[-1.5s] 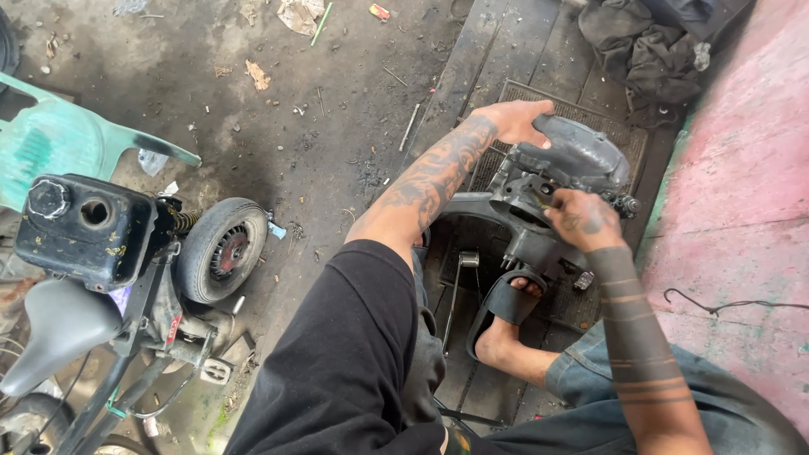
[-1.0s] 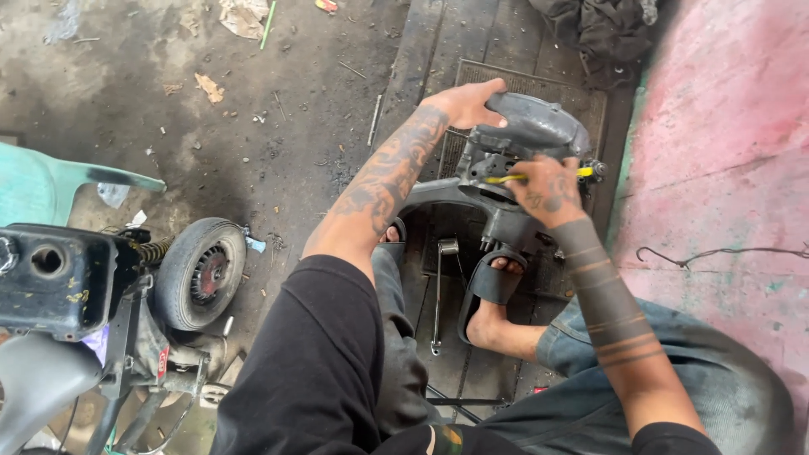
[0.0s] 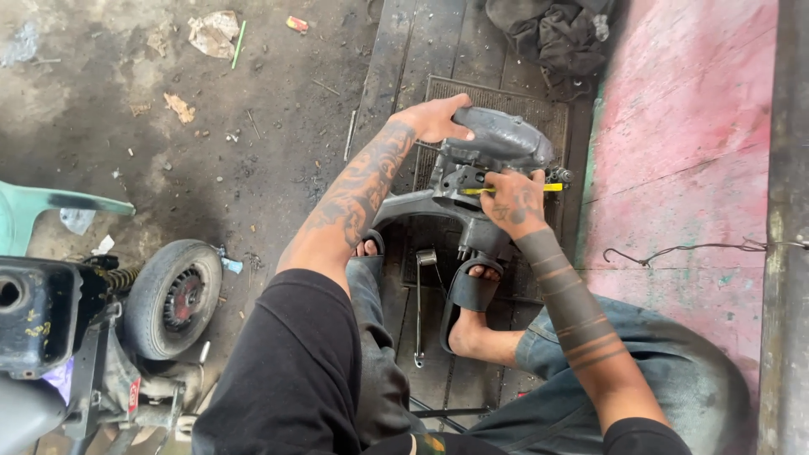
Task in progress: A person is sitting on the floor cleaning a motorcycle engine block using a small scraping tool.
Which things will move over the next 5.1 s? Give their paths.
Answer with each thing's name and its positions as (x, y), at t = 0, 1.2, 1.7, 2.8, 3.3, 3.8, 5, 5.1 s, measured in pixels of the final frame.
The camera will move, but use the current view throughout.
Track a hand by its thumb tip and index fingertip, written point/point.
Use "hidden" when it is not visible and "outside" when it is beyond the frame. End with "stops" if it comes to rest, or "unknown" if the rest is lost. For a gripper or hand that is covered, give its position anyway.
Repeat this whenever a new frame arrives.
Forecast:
yellow-handled wire brush: (513, 190) (531, 189) (525, 193) (513, 196) (532, 189) (528, 194) (534, 191) (565, 185)
right hand: (491, 186)/(498, 188) (486, 183)/(494, 190) (497, 191)/(496, 192) (490, 192)/(491, 190) (497, 191)/(496, 192) (502, 193)/(503, 186) (524, 184)/(523, 181) (528, 183)/(529, 180)

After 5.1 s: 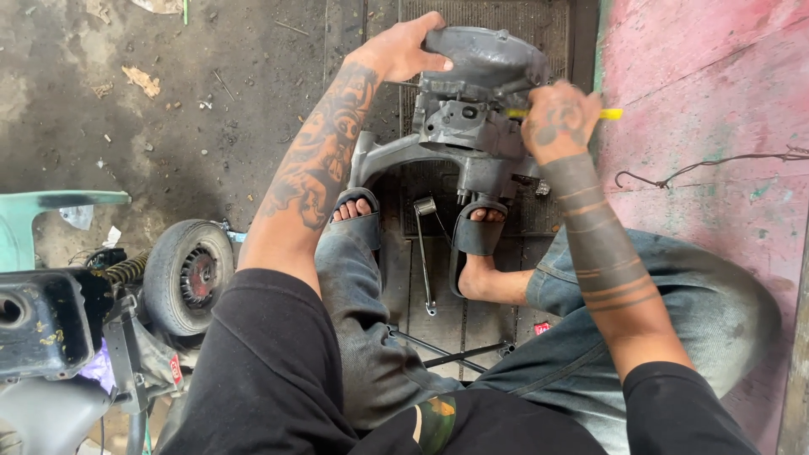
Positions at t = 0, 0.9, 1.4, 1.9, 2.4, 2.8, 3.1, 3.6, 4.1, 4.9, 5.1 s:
yellow-handled wire brush: (561, 114) (476, 127) (489, 132) (487, 133) (489, 145) (493, 144) (489, 162) (528, 164) (521, 150) (593, 113) (576, 101)
gray metal engine block: (473, 105) (471, 102) (470, 110) (480, 109) (486, 118) (488, 118) stops
left hand: (441, 65)/(439, 29) (440, 65)/(437, 28) (443, 70)/(437, 33) (495, 71)/(452, 58) (511, 87)/(465, 66) (515, 88)/(471, 66) (513, 80)/(485, 51) (511, 78)/(484, 49) (511, 81)/(486, 48) (511, 86)/(471, 59) (507, 86)/(474, 63)
right hand: (519, 117)/(520, 114) (473, 129)/(473, 120) (492, 136)/(492, 131) (495, 146)/(493, 138) (492, 158)/(492, 143) (490, 155)/(491, 153) (482, 174)/(483, 170) (507, 159)/(509, 147) (501, 152)/(501, 142) (573, 125)/(577, 114) (576, 111)/(578, 105)

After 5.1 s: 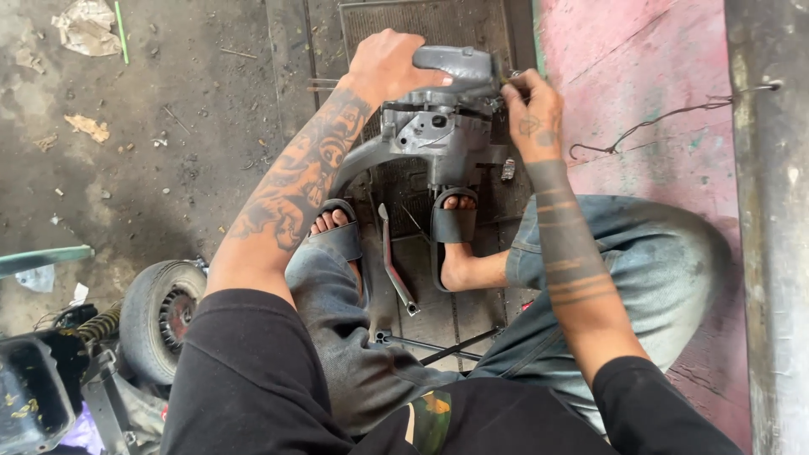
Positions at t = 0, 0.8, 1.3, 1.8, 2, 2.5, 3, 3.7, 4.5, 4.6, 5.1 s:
yellow-handled wire brush: (513, 85) (496, 82) (502, 77) (494, 75) (489, 76) (478, 77) (470, 97) (469, 72) (499, 66) (510, 65) (544, 57)
left hand: (449, 82)/(414, 65) (446, 82)/(411, 64) (443, 81)/(407, 68) (442, 82)/(406, 68) (442, 83)/(403, 70) (442, 82)/(402, 70) stops
right hand: (515, 94)/(516, 88) (505, 88)/(503, 85) (502, 85)/(499, 86) (493, 84)/(492, 83) (489, 85)/(487, 84) (482, 86)/(483, 85) (473, 84)/(469, 75) (472, 79)/(470, 76) (503, 71)/(497, 69) (494, 68)/(481, 61) (512, 64)/(509, 56)

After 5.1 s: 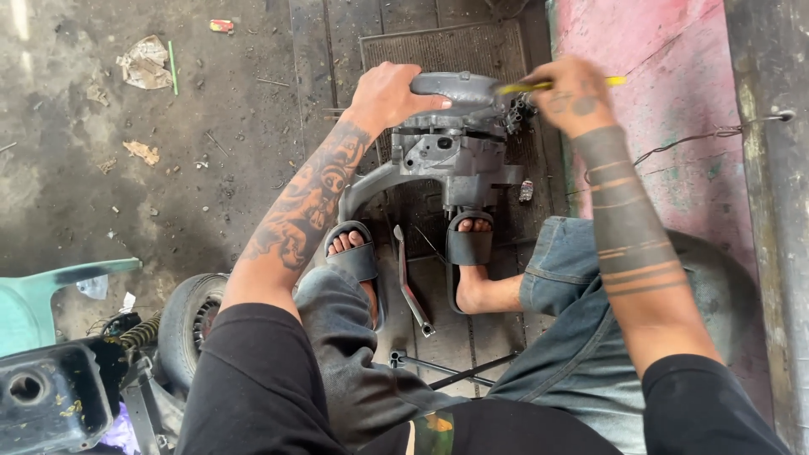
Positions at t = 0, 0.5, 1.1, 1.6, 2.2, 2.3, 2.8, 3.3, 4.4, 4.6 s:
yellow-handled wire brush: (556, 85) (551, 85) (530, 111) (499, 96) (494, 98) (508, 94) (511, 92) (545, 110) (544, 97) (543, 98)
right hand: (524, 91)/(521, 83) (528, 95)/(521, 85) (522, 98)/(520, 80) (500, 103)/(495, 83) (504, 103)/(496, 84) (509, 102)/(500, 85) (523, 99)/(507, 84) (498, 82)/(525, 119) (501, 93)/(519, 92) (501, 91)/(514, 90)

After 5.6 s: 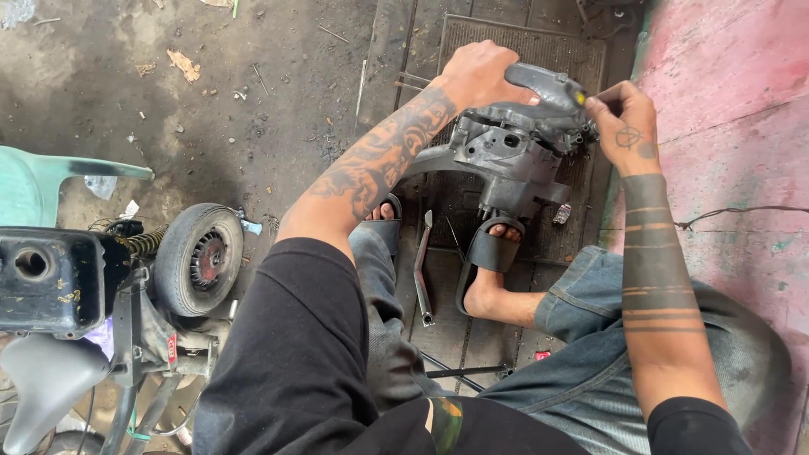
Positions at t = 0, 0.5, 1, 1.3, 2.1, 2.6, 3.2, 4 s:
yellow-handled wire brush: (592, 102) (621, 118) (617, 120) (625, 112) (625, 113) (617, 113) (624, 113) (625, 103)
left hand: (534, 104)/(503, 79) (534, 102)/(501, 81) (533, 100)/(497, 79) (532, 100)/(497, 78) (532, 97)/(496, 70) (531, 95)/(497, 70) (530, 94)/(494, 70) (528, 87)/(492, 65)
right hand: (591, 103)/(595, 105) (592, 105)/(595, 105) (592, 99)/(595, 103) (593, 94)/(595, 96) (594, 94)/(599, 99) (595, 89)/(600, 95) (593, 95)/(600, 101) (589, 87)/(599, 96)

